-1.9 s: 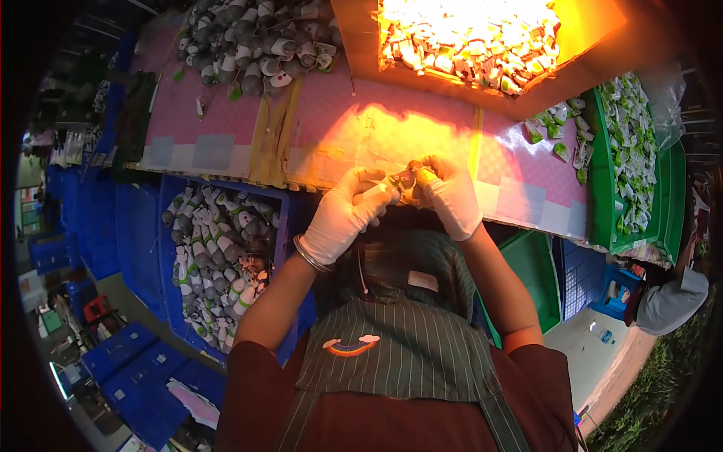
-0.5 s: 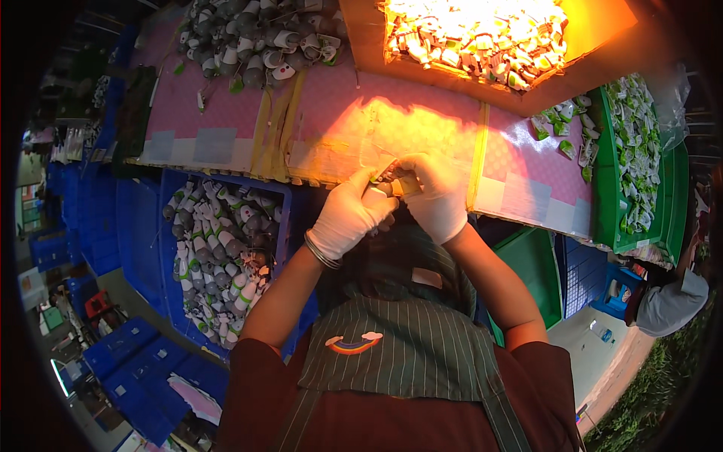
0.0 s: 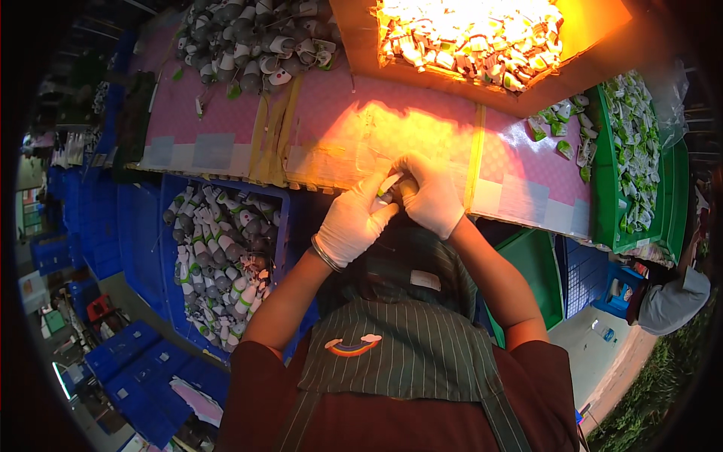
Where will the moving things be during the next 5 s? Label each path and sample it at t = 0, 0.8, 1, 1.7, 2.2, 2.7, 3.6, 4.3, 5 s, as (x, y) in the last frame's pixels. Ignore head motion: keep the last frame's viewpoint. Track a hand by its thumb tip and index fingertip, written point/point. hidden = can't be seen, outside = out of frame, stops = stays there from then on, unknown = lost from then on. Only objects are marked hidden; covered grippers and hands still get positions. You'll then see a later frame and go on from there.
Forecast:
grey and white toy arm with green band: (387, 192) (343, 170) (380, 178) (340, 190) (380, 186) (408, 181) (375, 170) (369, 181) (366, 200)
white toy wrist piece: hidden hidden hidden hidden (415, 153) (432, 146) (392, 120) (393, 133) (410, 171)
white and green plastic cover: hidden hidden hidden hidden hidden hidden (400, 179) (398, 175) (380, 191)
left hand: (394, 206)/(389, 171) (380, 180)/(378, 148) (412, 177)/(410, 149) (386, 184)/(387, 159) (401, 198)/(399, 179) (415, 197)/(408, 164) (394, 178)/(386, 156) (391, 192)/(383, 159) (386, 203)/(380, 179)
right hand: (399, 181)/(390, 170) (421, 86)/(420, 67) outside (476, 37)/(466, 19) (410, 163)/(406, 149) (419, 159)/(421, 146) (410, 178)/(403, 168) (395, 178)/(392, 160) (419, 160)/(393, 181)

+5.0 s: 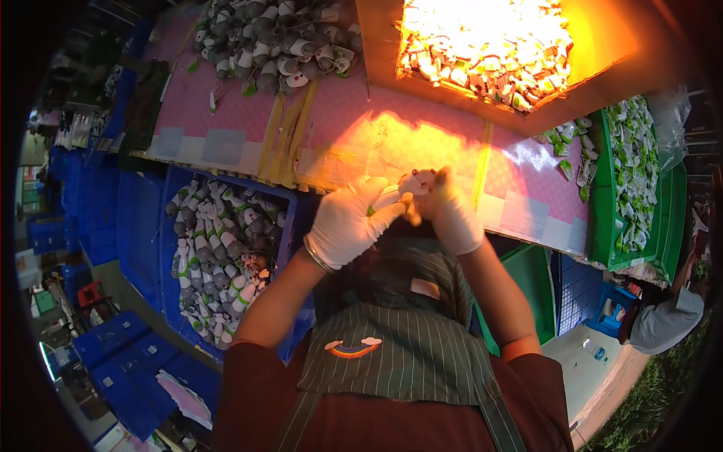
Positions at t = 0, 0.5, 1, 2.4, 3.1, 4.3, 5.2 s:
grey and white toy arm with green band: (378, 206) (382, 216) (333, 190) (258, 141) stops
grey and white toy arm with green band: hidden hidden hidden (362, 147) (383, 198) (385, 201) (380, 191)
white toy wrist piece: (419, 182) (389, 169) (361, 158) (288, 110) stops
white and green plastic cover: (389, 199) (364, 191) (342, 184) hidden hidden hidden hidden
left hand: (394, 211)/(389, 188) (386, 230)/(378, 225) (361, 194)/(352, 184) (378, 164)/(381, 143) (396, 214)/(388, 175) (391, 221)/(390, 173) (383, 197)/(383, 171)
right hand: (428, 172)/(401, 191) (407, 216)/(404, 209) (413, 183)/(407, 162) (414, 156)/(407, 153) (410, 176)/(411, 181) (405, 177)/(404, 174) (395, 184)/(392, 188)

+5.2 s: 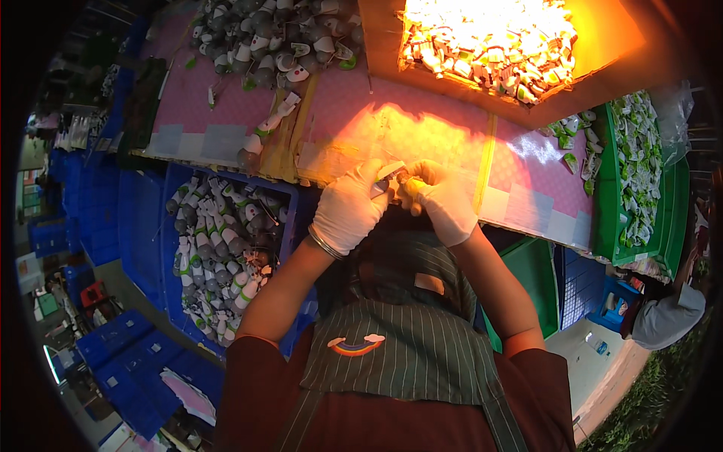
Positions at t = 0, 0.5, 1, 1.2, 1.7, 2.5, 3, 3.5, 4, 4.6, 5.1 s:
grey and white toy arm with green band: (384, 184) (390, 180) (389, 181) (392, 178) (373, 163) (382, 173) (400, 174) (398, 180) (398, 179) (401, 188) (385, 198)
white toy wrist piece: hidden hidden hidden hidden hidden (470, 64) (430, 149) (427, 141) (422, 135) (437, 149) (426, 171)
white and green plastic cover: hidden hidden hidden hidden hidden hidden hidden hidden (543, 164) (425, 185) (397, 190)
left hand: (388, 190)/(388, 164) (398, 195)/(394, 169) (399, 199)/(399, 177) (396, 194)/(397, 166) (391, 173)/(384, 150) (397, 183)/(393, 166) (416, 193)/(412, 169) (418, 190)/(412, 169) (415, 195)/(410, 170) (413, 197)/(413, 161) (407, 204)/(405, 181)
right hand: (400, 177)/(397, 181) (407, 172)/(404, 158) (400, 177)/(394, 169) (398, 174)/(393, 170) (472, 31)/(476, 30) (459, 67)/(458, 63) (421, 156)/(417, 148) (467, 159)/(470, 138) (539, 169)/(539, 158) (415, 189)/(421, 161) (442, 165)/(415, 178)

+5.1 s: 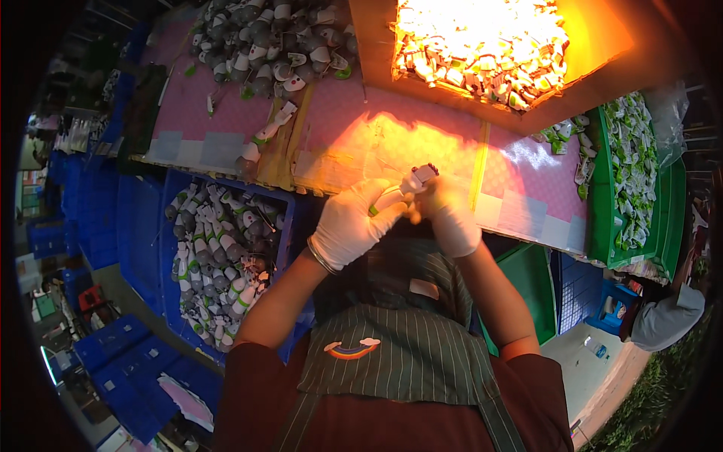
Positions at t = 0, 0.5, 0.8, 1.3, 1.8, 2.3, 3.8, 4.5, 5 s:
grey and white toy arm with green band: (378, 206) (385, 213) (358, 240) (278, 132) (274, 156) stops
grey and white toy arm with green band: hidden hidden hidden hidden hidden (349, 70) (382, 195) (379, 193) (389, 194)
white toy wrist piece: (419, 179) (405, 195) (396, 205) (300, 120) (304, 126) stops
left hand: (400, 211)/(398, 189) (388, 220)/(383, 224) (387, 215)/(390, 234) (298, 144)/(286, 128) (284, 71)/(289, 63) (345, 94)/(342, 64) (389, 213)/(387, 184) (386, 205)/(383, 181) (394, 205)/(391, 177)
right hand: (434, 173)/(408, 185) (403, 211)/(406, 203) (405, 198)/(404, 192) (432, 183)/(431, 162) (432, 183)/(430, 169) (414, 168)/(417, 155) (407, 186)/(397, 185) (395, 186)/(399, 179) (403, 188)/(395, 178)

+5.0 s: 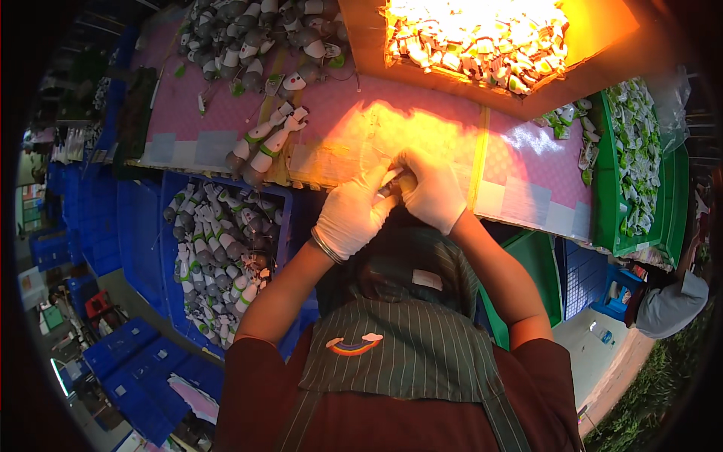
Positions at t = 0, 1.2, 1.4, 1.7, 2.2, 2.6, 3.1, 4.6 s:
grey and white toy arm with green band: (387, 184) (376, 183) (379, 183) (387, 178) (384, 175) (367, 173) (368, 181) (393, 182)
left hand: (393, 196)/(389, 166) (388, 197)/(386, 181) (391, 198)/(389, 181) (389, 192)/(388, 158) (401, 185)/(396, 165) (382, 185)/(380, 168) (382, 188)/(383, 173) (410, 198)/(406, 175)
right hand: (402, 177)/(393, 168) (385, 175)/(380, 172) (385, 177)/(382, 173) (388, 176)/(383, 165) (464, 9)/(468, 12) (485, 9)/(489, 12) (478, 20)/(483, 22) (408, 158)/(407, 151)

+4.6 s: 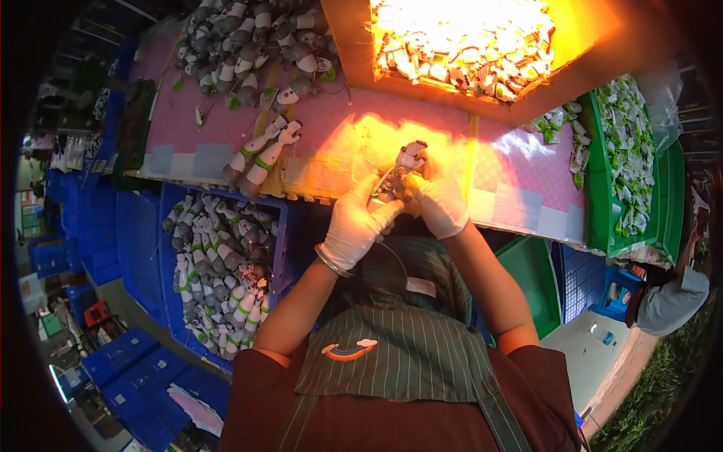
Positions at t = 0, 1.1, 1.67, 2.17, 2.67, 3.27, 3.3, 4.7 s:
grey and white toy arm with green band: (244, 154) (244, 154) (244, 154) (244, 154) (244, 154) (244, 154) (244, 154) (177, 221)
grey and white toy arm with green band: (262, 164) (262, 164) (262, 164) (262, 164) (262, 164) (262, 164) (262, 164) (196, 226)
grey and white toy arm with green band: (384, 192) (376, 190) (373, 194) (381, 196) (385, 207) (373, 214) (373, 217) (188, 219)
white toy wrist piece: (276, 128) (276, 128) (276, 128) (276, 128) (276, 128) (276, 128) (276, 128) (188, 200)
white toy wrist piece: (290, 133) (290, 133) (290, 133) (290, 133) (290, 133) (290, 133) (290, 133) (204, 204)
white toy wrist piece: (411, 156) (397, 150) (390, 149) (406, 145) (420, 169) hidden hidden (197, 202)
white and green plastic cover: hidden (521, 139) (497, 163) (404, 184) (396, 194) hidden hidden hidden
left hand: (400, 207)/(397, 185) (393, 197)/(387, 181) (390, 203)/(385, 187) (397, 204)/(392, 176) (403, 216)/(400, 185) (379, 224)/(374, 217) (378, 225)/(374, 227) (201, 230)/(188, 219)
right hand: (398, 169)/(397, 161) (522, 148)/(526, 139) (500, 162)/(497, 156) (403, 186)/(402, 174) (387, 200)/(393, 188) (391, 216)/(391, 213) (395, 218)/(391, 211) (422, 189)/(419, 176)

